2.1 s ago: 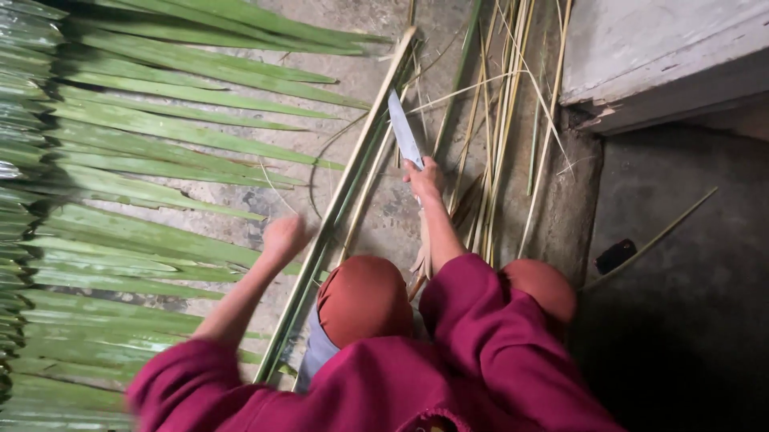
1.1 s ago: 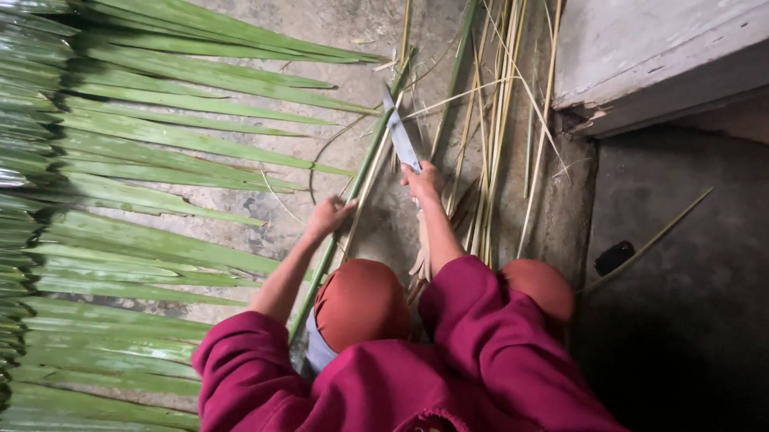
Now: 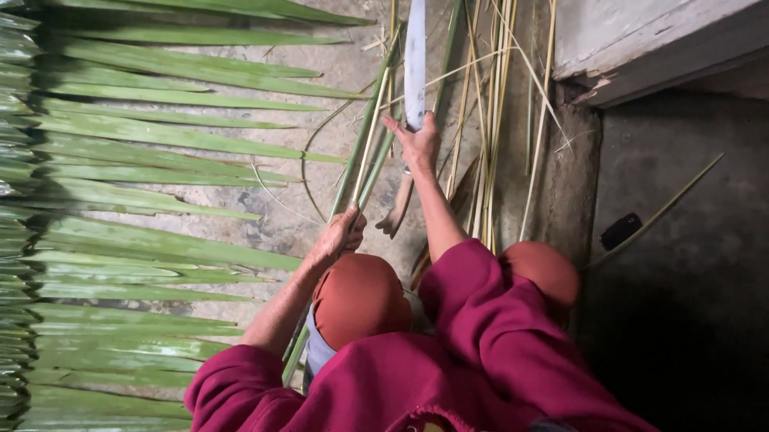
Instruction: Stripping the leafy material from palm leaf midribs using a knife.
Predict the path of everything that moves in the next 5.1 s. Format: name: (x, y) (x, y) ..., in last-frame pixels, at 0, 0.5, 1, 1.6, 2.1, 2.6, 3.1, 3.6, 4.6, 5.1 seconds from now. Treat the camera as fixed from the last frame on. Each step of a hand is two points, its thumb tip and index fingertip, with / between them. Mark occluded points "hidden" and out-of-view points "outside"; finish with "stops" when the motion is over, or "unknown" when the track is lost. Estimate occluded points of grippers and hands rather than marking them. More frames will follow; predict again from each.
large knife with wooden handle: (415, 110) (417, 112) (417, 112) (418, 111) (420, 112) (417, 110) (415, 106) (412, 107) (397, 91) (388, 93)
long green palm midrib: (369, 185) (372, 189) (373, 189) (375, 191) (378, 191) (379, 190) (378, 188) (378, 189) (369, 175) (369, 166)
left hand: (353, 201)/(357, 228) (359, 207)/(364, 233) (362, 210)/(365, 234) (363, 211)/(367, 237) (364, 212)/(368, 238) (366, 213)/(369, 240) (364, 213)/(367, 238) (365, 212)/(368, 239) (356, 203)/(360, 226) (357, 189)/(360, 208)
right hand: (386, 114)/(412, 122) (387, 117)/(409, 127) (388, 116)/(410, 128) (388, 114)/(411, 127) (394, 119)/(408, 127) (395, 121)/(408, 128) (395, 122)/(406, 126) (395, 119)/(407, 124) (368, 116)/(405, 115) (358, 120)/(393, 120)

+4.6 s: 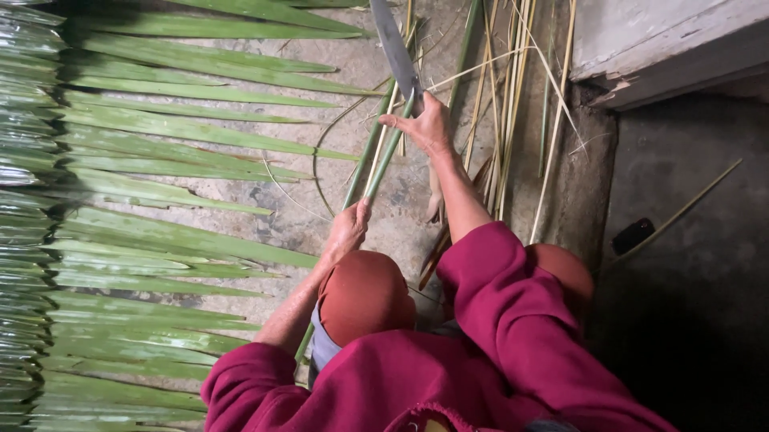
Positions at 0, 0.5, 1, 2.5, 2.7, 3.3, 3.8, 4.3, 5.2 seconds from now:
large knife with wooden handle: (411, 89) (401, 91) (393, 91) (401, 71) (403, 69) (407, 73) (398, 79) (410, 71) (392, 79)
long green palm midrib: (380, 173) (379, 164) (382, 147) (394, 106) (397, 107) (393, 123) (395, 106) (395, 121) (392, 104)
left hand: (366, 200)/(369, 224) (367, 186)/(369, 206) (372, 170)/(373, 188) (392, 120)/(385, 137) (389, 122)/(396, 136) (386, 142)/(383, 157) (387, 131)/(383, 147) (385, 140)/(391, 161) (382, 132)/(378, 151)
right hand: (380, 114)/(417, 114) (370, 118)/(405, 119) (374, 103)/(397, 122) (406, 71)/(402, 95) (409, 74)/(405, 96) (391, 91)/(408, 103) (377, 102)/(399, 115) (391, 90)/(411, 109) (366, 104)/(397, 115)

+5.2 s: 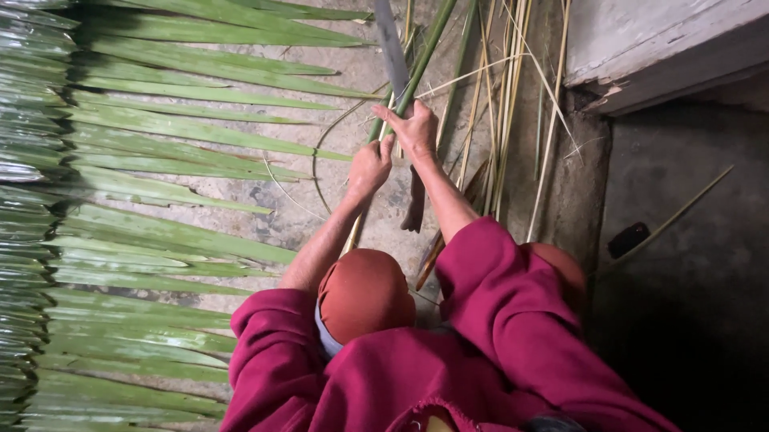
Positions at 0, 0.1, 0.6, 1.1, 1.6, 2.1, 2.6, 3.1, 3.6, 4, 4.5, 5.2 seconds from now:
large knife with wooden handle: (400, 86) (402, 84) (419, 74) (408, 81) (418, 66) (410, 65) (431, 37) (413, 47) (423, 45) (401, 60) stops
long green palm midrib: (399, 110) (402, 110) (401, 130) (401, 115) (402, 119) (403, 100) (410, 101) (408, 85) (403, 113) (394, 103) (393, 108) (389, 121)
left hand: (389, 137)/(384, 156) (393, 137)/(386, 157) (391, 156)/(386, 172) (389, 140)/(387, 162) (396, 140)/(390, 165) (398, 118)/(392, 137) (402, 124)/(393, 147) (403, 103)/(397, 125) (396, 147)/(380, 158) (393, 117)/(386, 137) (393, 123)/(390, 132) (403, 137)/(384, 155)
right hand: (373, 110)/(404, 122) (377, 107)/(403, 119) (393, 96)/(422, 109) (374, 103)/(405, 114) (393, 86)/(420, 102) (382, 89)/(407, 98) (403, 59)/(433, 76) (387, 72)/(418, 89) (400, 63)/(433, 85) (376, 78)/(408, 92) (380, 80)/(412, 97) (374, 90)/(411, 98)

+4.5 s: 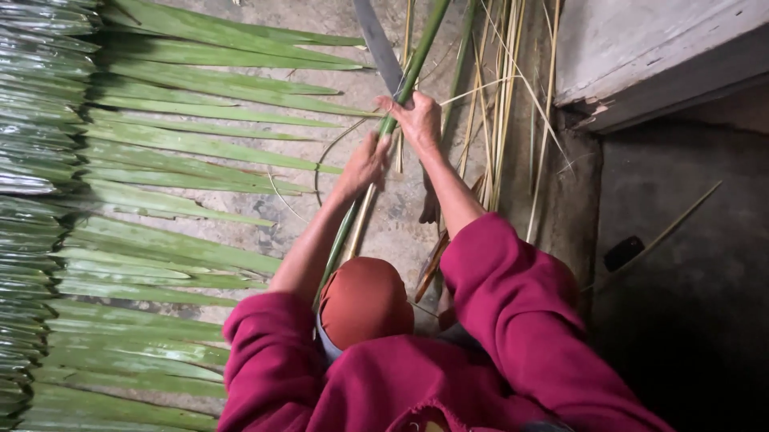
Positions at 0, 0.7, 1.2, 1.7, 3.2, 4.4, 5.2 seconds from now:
large knife with wooden handle: (394, 82) (394, 82) (393, 85) (386, 84) (409, 75) (391, 88) (393, 83)
long green palm midrib: (389, 122) (385, 136) (386, 136) (383, 129) (394, 149) (392, 128) (385, 149)
left hand: (389, 137)/(387, 146) (399, 151)/(381, 168) (382, 152)/(382, 175) (384, 135)/(385, 157) (381, 191)/(380, 209) (392, 134)/(391, 162) (388, 189)/(374, 202)
right hand: (376, 97)/(407, 113) (370, 106)/(406, 113) (373, 109)/(409, 115) (367, 107)/(401, 118) (389, 94)/(420, 105) (373, 110)/(406, 123) (371, 111)/(409, 118)

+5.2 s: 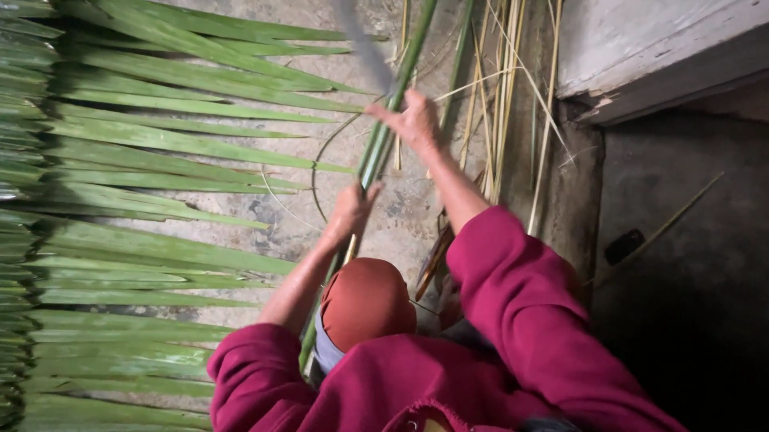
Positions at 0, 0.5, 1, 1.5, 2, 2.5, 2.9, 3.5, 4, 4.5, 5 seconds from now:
large knife with wooden handle: (386, 79) (373, 93) (382, 90) (381, 89) (376, 91) (381, 85) (378, 91) (386, 86) (383, 88) (388, 84) (391, 83)
left hand: (382, 186)/(369, 199) (395, 154)/(377, 169) (375, 206)/(358, 220) (382, 188)/(370, 198) (393, 155)/(377, 164) (383, 183)/(367, 190) (394, 153)/(375, 161) (387, 184)/(372, 198) (394, 157)/(378, 172) (366, 177)/(370, 202) (372, 150)/(375, 184)
right hand: (364, 108)/(402, 115) (352, 121)/(386, 126) (364, 115)/(399, 124) (359, 118)/(398, 123) (355, 116)/(392, 122) (381, 96)/(395, 122) (395, 91)/(393, 126) (404, 84)/(400, 117) (396, 94)/(389, 123) (396, 91)/(391, 115) (399, 88)/(390, 113)

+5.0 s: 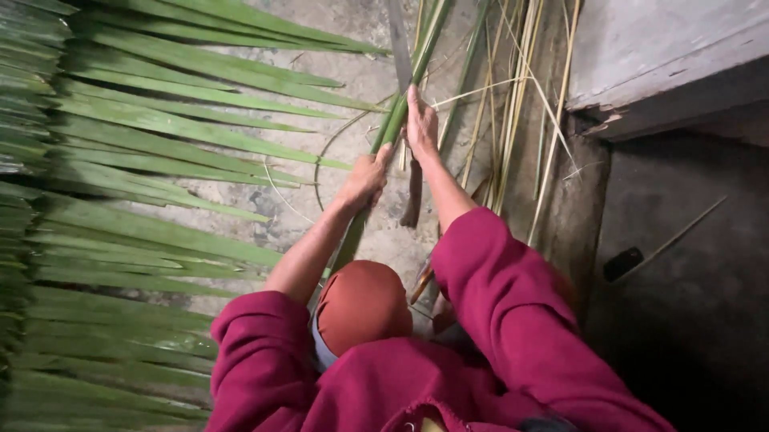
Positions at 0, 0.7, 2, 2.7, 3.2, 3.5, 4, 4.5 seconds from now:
large knife with wooden handle: (405, 82) (407, 81) (411, 73) (411, 81) (400, 93) (414, 75) (428, 71) (431, 69)
long green palm midrib: (392, 130) (397, 117) (393, 141) (397, 132) (393, 127) (394, 147) (407, 147) (413, 133)
left hand: (383, 146)/(383, 180) (397, 125)/(396, 150) (383, 174)/(377, 199) (398, 148)/(394, 176) (393, 134)/(389, 159) (396, 188)/(371, 189) (400, 195)/(387, 205) (412, 163)/(398, 179)
right hand: (413, 86)/(402, 111) (411, 83)/(407, 107) (417, 77)/(412, 102) (414, 89)/(411, 110) (403, 99)/(400, 118) (419, 81)/(415, 106) (436, 75)/(426, 104) (438, 79)/(428, 110)

